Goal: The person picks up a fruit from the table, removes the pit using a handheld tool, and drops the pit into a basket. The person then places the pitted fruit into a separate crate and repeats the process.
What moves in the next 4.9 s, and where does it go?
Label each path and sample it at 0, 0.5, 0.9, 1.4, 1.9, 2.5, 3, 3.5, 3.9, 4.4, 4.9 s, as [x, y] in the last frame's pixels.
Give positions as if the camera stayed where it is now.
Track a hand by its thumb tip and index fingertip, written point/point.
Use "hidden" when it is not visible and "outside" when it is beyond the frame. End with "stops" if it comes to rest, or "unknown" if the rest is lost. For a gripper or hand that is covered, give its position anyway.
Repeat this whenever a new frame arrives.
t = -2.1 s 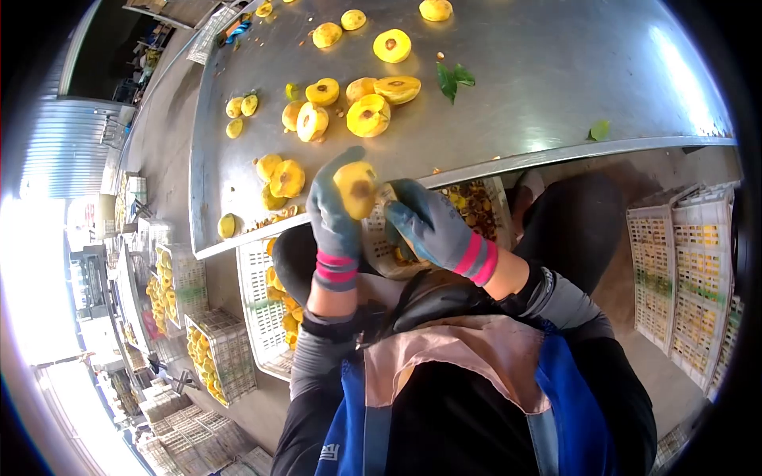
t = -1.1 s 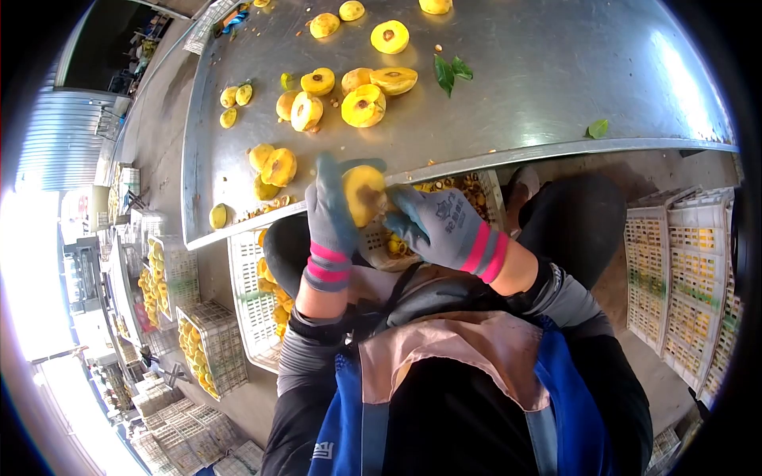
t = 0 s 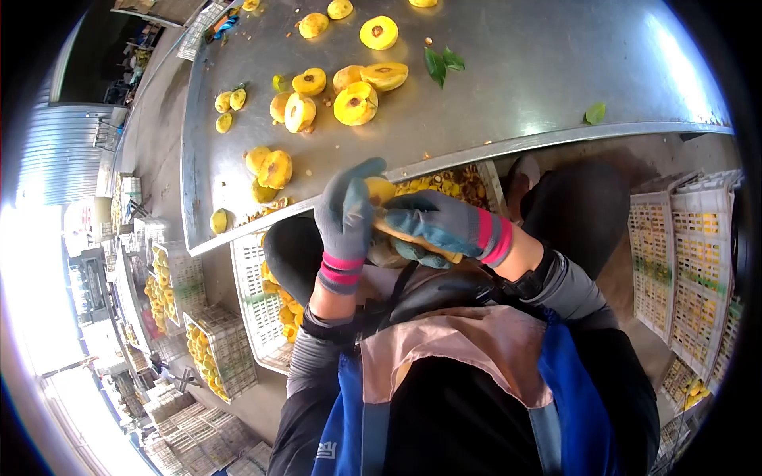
wooden-handled pitting tool: [391, 227] [390, 225] [392, 236] [418, 215] [426, 229] [386, 199] [372, 151] [372, 154] [370, 155] [376, 160] [381, 195]
yellow peach half: [377, 192] [386, 198] [379, 215] [244, 286] hidden hidden hidden hidden hidden hidden hidden
yellow peach half: [300, 112] [300, 112] [300, 112] [300, 112] [300, 112] [319, 128] [346, 151] [345, 150] [347, 152] [351, 151] [369, 177]
yellow peach half: [310, 82] [310, 82] [310, 82] [310, 82] [310, 82] [317, 85] [311, 109] stops
left hand: [360, 184]/[372, 164] [369, 191]/[387, 179] [346, 196]/[380, 189] [224, 275]/[237, 267] [269, 128]/[267, 111] [321, 93]/[309, 71] [336, 140]/[333, 107] [326, 146]/[325, 112] [316, 153]/[328, 119] [336, 159]/[338, 125] [374, 177]/[380, 161]
right hand: [386, 225]/[388, 239] [392, 220]/[385, 214] [392, 228]/[386, 233] [424, 227]/[424, 200] [429, 239]/[439, 229] [387, 216]/[390, 192] [367, 175]/[376, 133] [372, 185]/[378, 136] [377, 188]/[380, 135] [380, 191]/[382, 139] [390, 215]/[385, 185]

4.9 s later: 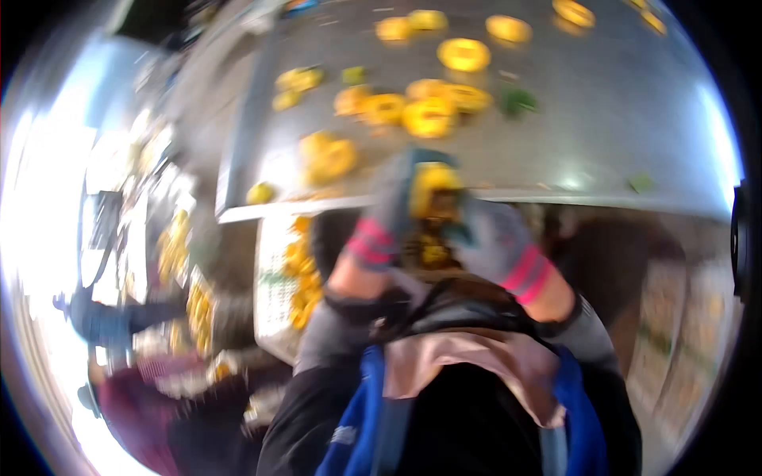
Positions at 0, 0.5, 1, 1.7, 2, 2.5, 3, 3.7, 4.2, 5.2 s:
wooden-handled pitting tool: [448, 211] [432, 215] [437, 214] [426, 231] [424, 226] [424, 224] [433, 224] [442, 226] [446, 214] [483, 147]
yellow peach half: [435, 190] [413, 187] [405, 193] [413, 204] [412, 204] [408, 199] [420, 201] [376, 214] hidden hidden
yellow peach half: [468, 98] [468, 98] [468, 98] [468, 98] [468, 98] [468, 98] [468, 98] [468, 98] [468, 98] [460, 122]
yellow peach half: [508, 30] [508, 30] [508, 30] [508, 30] [508, 30] [508, 30] [508, 30] [508, 30] [508, 30] [471, 94]
left hand: [446, 192]/[456, 179] [402, 181]/[402, 167] [406, 192]/[396, 173] [396, 199]/[403, 181] [385, 188]/[409, 174] [404, 193]/[399, 173] [419, 194]/[419, 176] [354, 207]/[367, 181] [301, 280]/[306, 279] [317, 262]/[314, 256]
right hand: [451, 231]/[453, 202] [432, 227]/[430, 204] [438, 228]/[438, 205] [430, 245]/[436, 227] [421, 240]/[425, 218] [416, 233]/[419, 225] [429, 232]/[432, 219] [442, 242]/[442, 224] [443, 233]/[445, 203] [473, 98]/[460, 86]

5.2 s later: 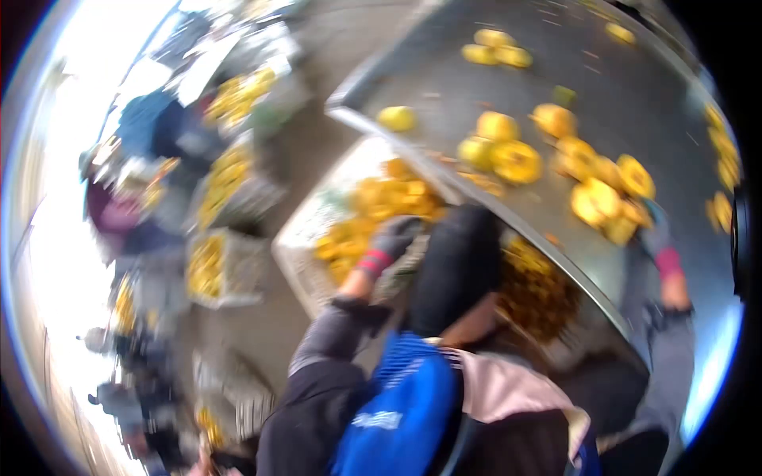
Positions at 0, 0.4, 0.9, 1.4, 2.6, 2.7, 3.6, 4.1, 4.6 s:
wooden-handled pitting tool: [643, 290] [665, 282] [639, 254] [651, 184] [610, 335] [611, 338] [594, 337] [593, 343] [587, 335]
yellow peach half: [618, 226] [595, 239] stops
yellow peach half: [635, 176] [635, 176] [635, 176] [634, 186] [642, 264] stops
yellow peach half: [637, 212] [652, 256] [627, 289] [627, 289] [601, 306] [603, 312] [611, 318] stops
left hand: [417, 229]/[415, 220] [438, 190]/[449, 180] [614, 281]/[630, 252] [606, 261]/[619, 239] [605, 319]/[631, 285] [609, 322]/[636, 294] [612, 301]/[619, 274] [606, 305]/[616, 276] [601, 302]/[612, 277]
right hand: [637, 217]/[636, 198] [678, 245]/[649, 250] [634, 249]/[635, 253] [639, 187]/[651, 173] [595, 349]/[624, 331] [595, 351]/[621, 336] [586, 346]/[596, 336] [581, 352]/[596, 337] [574, 348]/[588, 335]

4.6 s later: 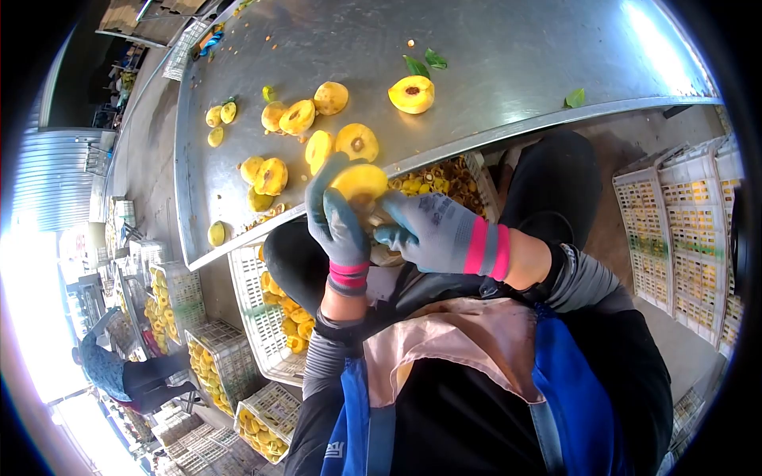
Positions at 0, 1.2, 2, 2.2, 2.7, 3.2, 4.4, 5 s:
wooden-handled pitting tool: [379, 211] [381, 213] [383, 228] [423, 217] [405, 195] [468, 127] [400, 154] [400, 168]
yellow peach half: [411, 94] [411, 94] [411, 94] [411, 94] [411, 94] [425, 107] [371, 152] [376, 163]
yellow peach half: [360, 188] [376, 192] [322, 226] [238, 289] hidden hidden hidden hidden
left hand: [330, 191]/[333, 163] [346, 188]/[359, 169] [283, 221]/[314, 198] [219, 286]/[226, 264] [259, 221]/[241, 201] [432, 113]/[423, 88] [389, 148]/[357, 124] [383, 158]/[371, 135]
right hand: [381, 231]/[383, 209] [386, 220]/[387, 209] [398, 224]/[380, 232] [420, 232]/[422, 213] [402, 215]/[401, 189] [459, 136]/[461, 129] [400, 170]/[402, 157] [405, 188]/[406, 166]

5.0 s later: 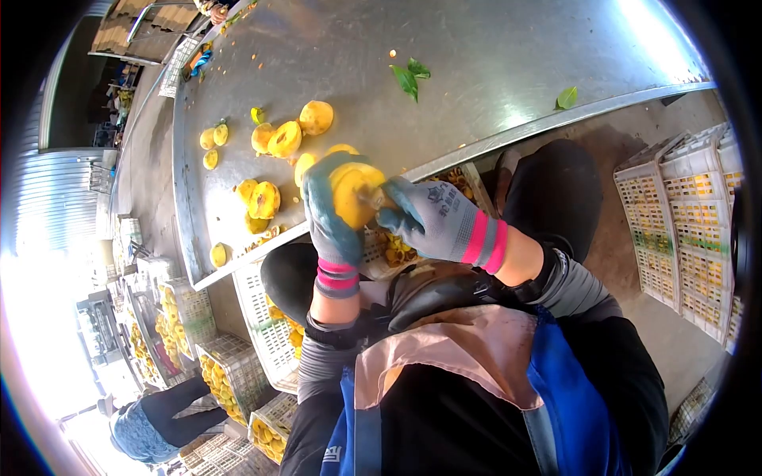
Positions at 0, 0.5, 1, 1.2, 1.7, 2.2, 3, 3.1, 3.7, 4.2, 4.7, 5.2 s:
wooden-handled pitting tool: [377, 198] [376, 201] [371, 209] [370, 210] [370, 216] [371, 221] [376, 237] [375, 238] [406, 231] [395, 231] [374, 204] [288, 45]
yellow peach half: [355, 193] [356, 191] [355, 189] [357, 190] [352, 194] [354, 194] [368, 211] [370, 212] [266, 290] hidden hidden hidden
yellow peach half: [285, 139] [285, 139] [285, 139] [285, 139] [285, 139] [285, 139] [285, 139] [285, 139] [285, 139] [285, 139] [285, 139] [268, 64]
yellow peach half: [316, 117] [316, 117] [316, 117] [316, 117] [316, 117] [316, 117] [316, 117] [316, 117] [316, 117] [316, 117] [316, 117] [262, 44]
left hand: [361, 186]/[348, 164] [328, 181]/[335, 152] [338, 190]/[327, 165] [340, 180]/[341, 165] [344, 192]/[334, 170] [342, 192]/[333, 174] [349, 205]/[352, 188] [346, 207]/[353, 190] [242, 285]/[242, 266] [265, 157]/[254, 156] [317, 189]/[306, 145] [259, 89]/[266, 87]
right hand: [384, 217]/[384, 195] [378, 215]/[380, 209] [369, 223]/[365, 203] [373, 227]/[373, 214] [378, 232]/[383, 212] [371, 238]/[381, 219] [386, 245]/[389, 254] [390, 247]/[390, 253] [406, 246]/[410, 229] [393, 244]/[402, 224] [382, 221]/[369, 191] [280, 59]/[281, 59]

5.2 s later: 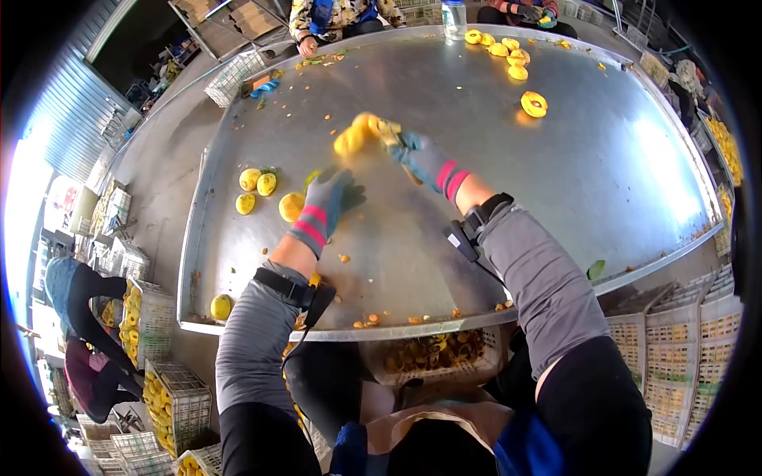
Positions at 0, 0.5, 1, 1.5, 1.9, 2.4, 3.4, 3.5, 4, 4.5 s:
wooden-handled pitting tool: [395, 143] [440, 274] [454, 343] [441, 316] [462, 413] [468, 413] [433, 376] [449, 361] [439, 353] [434, 364]
yellow peach half: [350, 140] [331, 58] [331, 58] [331, 58] [331, 58] hidden hidden hidden hidden hidden
yellow peach half: [368, 125] [355, 63] [355, 63] [355, 63] [355, 63] [355, 63] hidden hidden hidden hidden
yellow peach half: [292, 207] [336, 187] [322, 72] [322, 72] [322, 72] hidden hidden hidden hidden hidden
small yellow-green peach half: [221, 307] [221, 307] [221, 307] [221, 307] [221, 307] [220, 296] [416, 364] [416, 351] [426, 362] [429, 362]
yellow peach half: [305, 287] [305, 287] [305, 287] [305, 287] [354, 308] [366, 301] stops
yellow peach half: [283, 265] [283, 265] [283, 265] [283, 265] [333, 302] [343, 298] stops
small yellow peach half: [250, 180] [250, 180] [250, 180] [268, 188] [348, 247] [356, 254] stops
small yellow peach half: [267, 183] [267, 183] [267, 183] [288, 206] [367, 276] [381, 273] stops
left hand: [346, 172]/[348, 170] [337, 196]/[321, 176] [311, 208]/[305, 187] [288, 198]/[277, 182] [358, 276]/[357, 242] [228, 297]/[219, 282] [393, 344]/[419, 333] [381, 339]/[405, 322] [405, 355]/[414, 322] [412, 351]/[423, 328]
right hand: [384, 154]/[380, 152] [442, 295]/[431, 278] [462, 364]/[429, 335] [427, 342]/[435, 314] [454, 435]/[449, 400] [473, 436]/[461, 403] [432, 386]/[435, 360] [440, 378]/[444, 350] [435, 369]/[441, 351] [433, 379]/[438, 359]

